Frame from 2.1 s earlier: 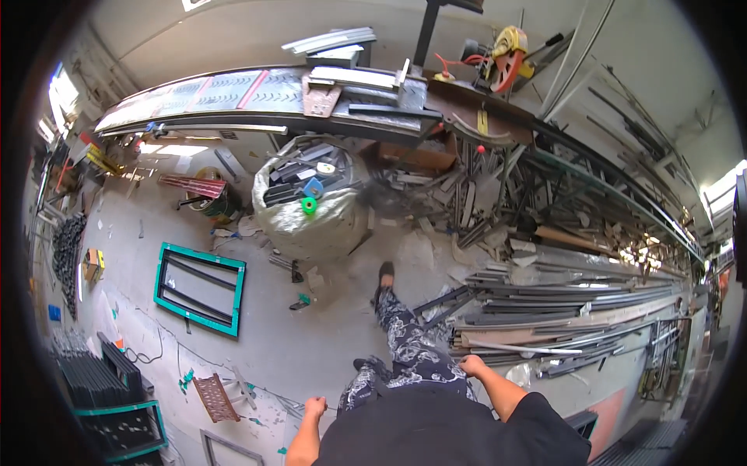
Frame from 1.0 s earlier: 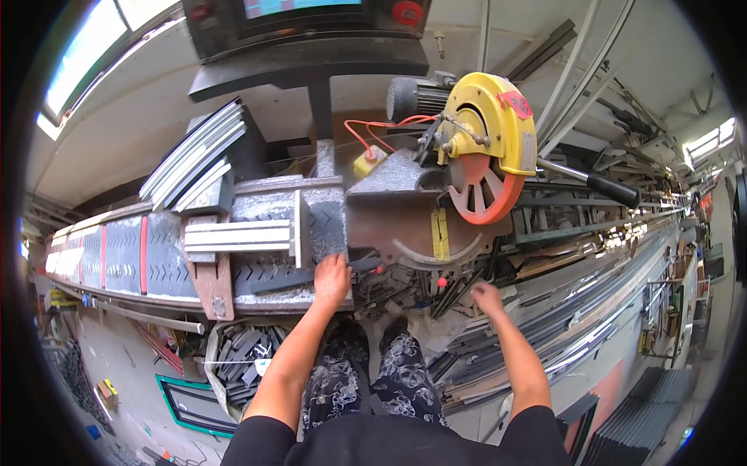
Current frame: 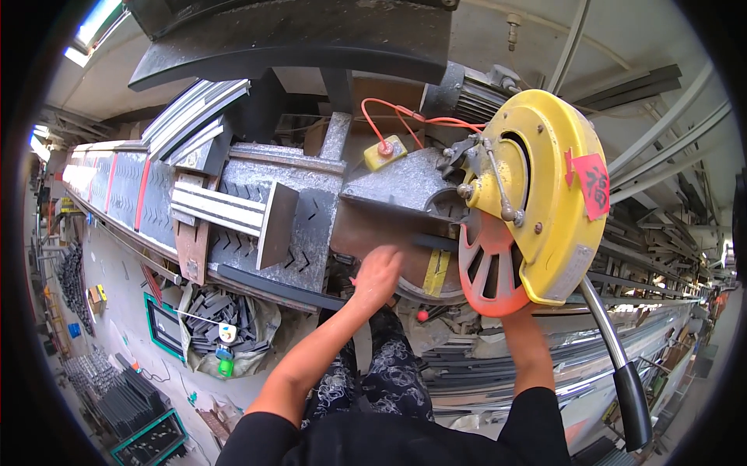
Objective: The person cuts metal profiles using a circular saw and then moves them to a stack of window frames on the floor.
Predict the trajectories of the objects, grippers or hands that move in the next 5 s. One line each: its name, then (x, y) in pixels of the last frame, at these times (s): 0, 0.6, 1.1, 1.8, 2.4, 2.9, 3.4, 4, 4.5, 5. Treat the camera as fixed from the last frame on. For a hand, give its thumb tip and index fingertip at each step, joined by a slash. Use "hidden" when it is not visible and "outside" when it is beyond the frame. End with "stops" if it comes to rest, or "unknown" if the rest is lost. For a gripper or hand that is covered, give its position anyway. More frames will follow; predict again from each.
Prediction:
yellow circular saw head with lever handle: (539, 198) (539, 198) (539, 198) (539, 198) (483, 242) (470, 234) (465, 218) (489, 233) (540, 201) (540, 190)
long dark gray metal profile: (441, 243) (394, 230) (389, 220) (406, 218) (388, 210) (387, 208) (517, 237) (544, 255) hidden hidden
short dark gray metal profile: hidden hidden hidden hidden hidden hidden hidden hidden (365, 301) (281, 283)
left hand: (398, 267)/(400, 252) (341, 227)/(340, 215) (335, 217)/(331, 208) (338, 214)/(337, 201) (340, 216)/(336, 207) (330, 203)/(331, 199) (327, 203)/(324, 191) (333, 209)/(330, 197) (320, 309)/(322, 300) (241, 277)/(244, 267)
right hand: (480, 252)/(481, 247) (397, 248)/(396, 251) (407, 225)/(398, 233) (667, 357)/(716, 317) (453, 383)/(458, 385) (445, 366)/(453, 373) (432, 359)/(440, 361) (453, 385)/(465, 387) (673, 360)/(635, 338) (540, 255)/(542, 252)

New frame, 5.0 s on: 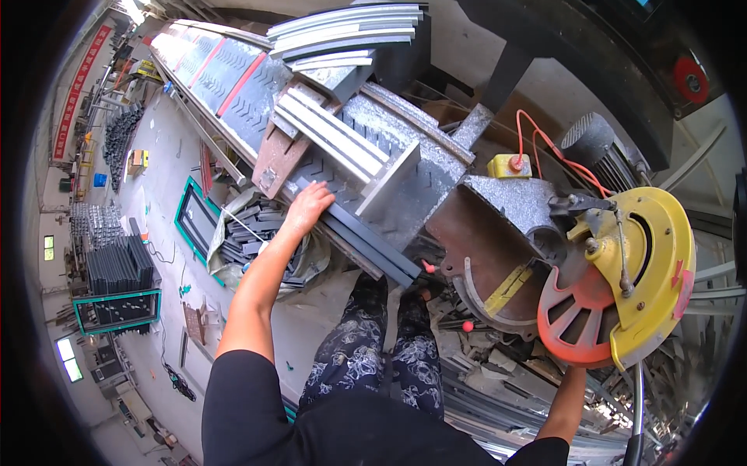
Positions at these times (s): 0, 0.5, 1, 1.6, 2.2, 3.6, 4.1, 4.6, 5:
yellow circular saw head with lever handle: (636, 274) (636, 274) (636, 274) (636, 274) (636, 274) (674, 348) (619, 272) stops
long dark gray metal profile: hidden hidden (500, 263) (493, 238) (506, 230) (583, 312) (596, 335) (592, 325) (495, 229)
left hand: (325, 205)/(331, 197) (353, 260)/(366, 248) (458, 262)/(472, 245) (438, 202)/(442, 187) (455, 202)/(456, 188) (442, 187)/(439, 174) (447, 198)/(444, 185) stops
right hand: (582, 326)/(584, 324) (571, 337)/(576, 333) (530, 292)/(535, 281) (501, 265)/(493, 266) (517, 244)/(506, 245) (601, 463)/(619, 449) (598, 332)/(589, 332) (593, 319)/(588, 325) (699, 358)/(704, 334)

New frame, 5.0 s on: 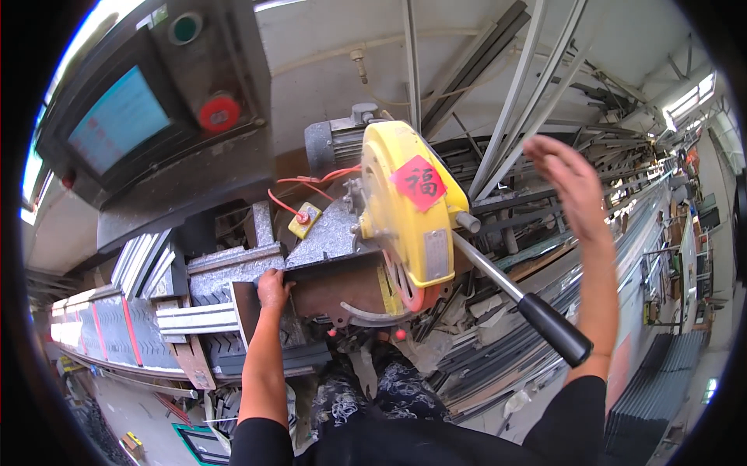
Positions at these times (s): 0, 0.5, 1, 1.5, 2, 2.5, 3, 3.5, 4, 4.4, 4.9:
yellow circular saw head with lever handle: (406, 207) (415, 239) (403, 247) (398, 239) (393, 240) (411, 234) (424, 203) stops
long dark gray metal profile: (344, 264) (348, 263) (335, 264) (474, 231) (455, 227) hidden hidden hidden hidden (415, 265) (347, 280)
short dark gray metal profile: hidden hidden hidden hidden hidden (332, 263) (321, 365) (284, 362) (274, 372) stops
left hand: (292, 285)/(282, 279) (297, 282)/(286, 277) (291, 281)/(280, 277) (291, 280)/(280, 274) (288, 278)/(278, 273) (292, 288)/(288, 280) (281, 388)/(276, 377) (236, 366)/(235, 357) (272, 380)/(266, 369) (322, 347)/(317, 336) (305, 292)/(303, 286)
right hand: (549, 160)/(534, 140) (474, 384)/(498, 317) (440, 372)/(448, 370) (433, 367)/(445, 367) (425, 359)/(435, 358) (472, 369)/(488, 333) outside outside (491, 261)/(494, 258) (475, 258)/(476, 252) (375, 280)/(374, 266)

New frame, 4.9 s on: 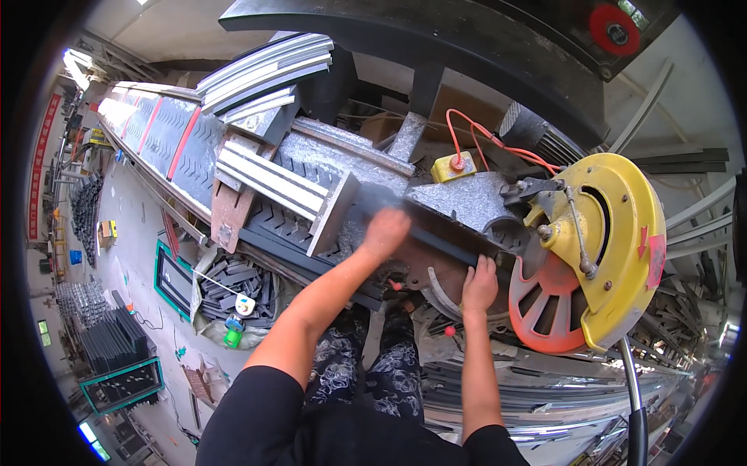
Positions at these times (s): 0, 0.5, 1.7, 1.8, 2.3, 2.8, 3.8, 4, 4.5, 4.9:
yellow circular saw head with lever handle: (601, 250) (601, 250) (601, 250) (601, 250) (601, 250) (601, 250) (555, 285) (524, 266) (516, 246) (517, 240)
long dark gray metal profile: (449, 248) (452, 234) (456, 244) (471, 273) (448, 241) (461, 236) (460, 234) (444, 224) (549, 272) (543, 272)
left hand: (400, 229)/(402, 222) (394, 216)/(395, 201) (393, 224)/(388, 210) (418, 250)/(413, 236) (394, 219)/(392, 203) (402, 219)/(395, 206) (404, 215)/(399, 203) (393, 208)/(385, 196) (386, 200)/(377, 189) (387, 198)/(378, 186)
right hand: (472, 268)/(482, 256) (477, 244)/(465, 247) (549, 312)/(547, 312) (576, 331)/(571, 333) (561, 303)/(557, 303) (601, 308)/(597, 301) (488, 429)/(518, 412) (469, 404)/(484, 402) (461, 399)/(472, 398) (457, 393)/(465, 394)

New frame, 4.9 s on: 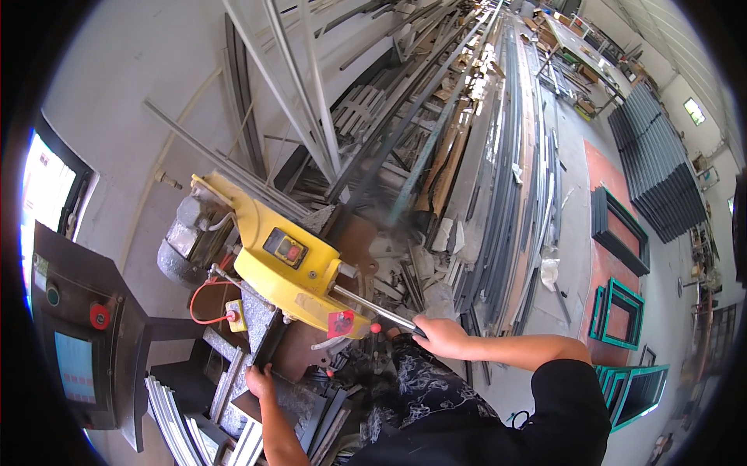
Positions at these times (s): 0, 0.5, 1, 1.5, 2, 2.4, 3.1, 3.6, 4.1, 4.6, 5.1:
yellow circular saw head with lever handle: (289, 270) (291, 270) (290, 265) (245, 277) (245, 255) stops
long dark gray metal profile: (341, 221) (339, 218) (336, 215) hidden hidden hidden hidden (333, 287) (293, 329) (288, 324) (290, 320)
short dark gray metal profile: hidden hidden hidden (295, 345) (326, 427) (312, 416) (311, 426) stops
left hand: (268, 365)/(259, 370) (265, 364)/(254, 367) (267, 366)/(256, 369) (291, 375)/(281, 375) (311, 461)/(304, 455) (292, 445)/(289, 442) (337, 426)/(329, 421) (317, 379)/(306, 373) (283, 363)/(279, 361) (276, 366)/(267, 364) (279, 361)/(269, 364)
right hand: (416, 338)/(420, 328) (409, 335)/(413, 325) (409, 334)/(414, 323) (330, 345)/(309, 301) (309, 282)/(292, 231) (283, 277)/(284, 225) (368, 192)/(367, 186) (348, 229)/(343, 222) (312, 317)/(300, 307) (299, 304)/(304, 314) (295, 341)/(298, 344)

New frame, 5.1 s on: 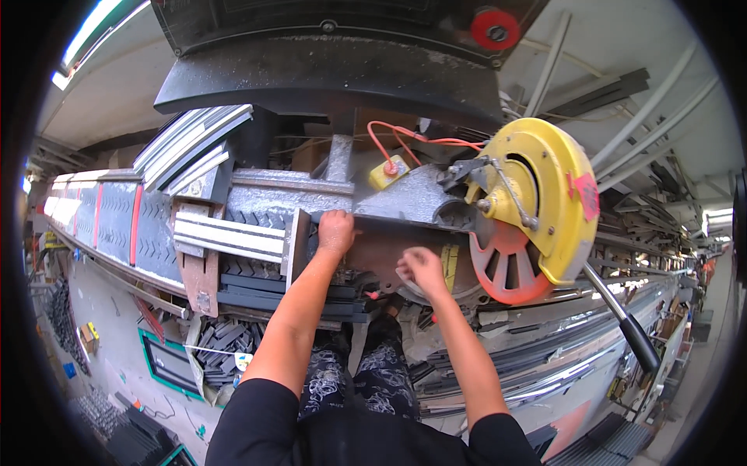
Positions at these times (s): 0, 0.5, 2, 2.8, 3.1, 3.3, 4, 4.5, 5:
yellow circular saw head with lever handle: (537, 204) (537, 204) (539, 205) (471, 218) (470, 209) (467, 210) (461, 206) (463, 210) (492, 205)
long dark gray metal profile: (414, 232) (414, 239) (413, 226) (512, 236) (511, 231) (513, 234) (510, 232) (506, 233) (507, 225)
left hand: (357, 232)/(348, 223) (358, 242)/(348, 232) (356, 228)/(347, 219) (342, 219)/(332, 208) (342, 215)/(330, 203) (351, 221)/(333, 202) (347, 216)/(331, 197) (345, 216)/(326, 198) (333, 215)/(324, 198)
right hand: (408, 252)/(404, 256) (528, 273)/(526, 273) (594, 378)/(622, 316) (468, 363)/(475, 365) (465, 360)/(471, 359) (461, 359)/(467, 358) (455, 352)/(461, 351) (454, 353)/(460, 353) (500, 370)/(509, 366)

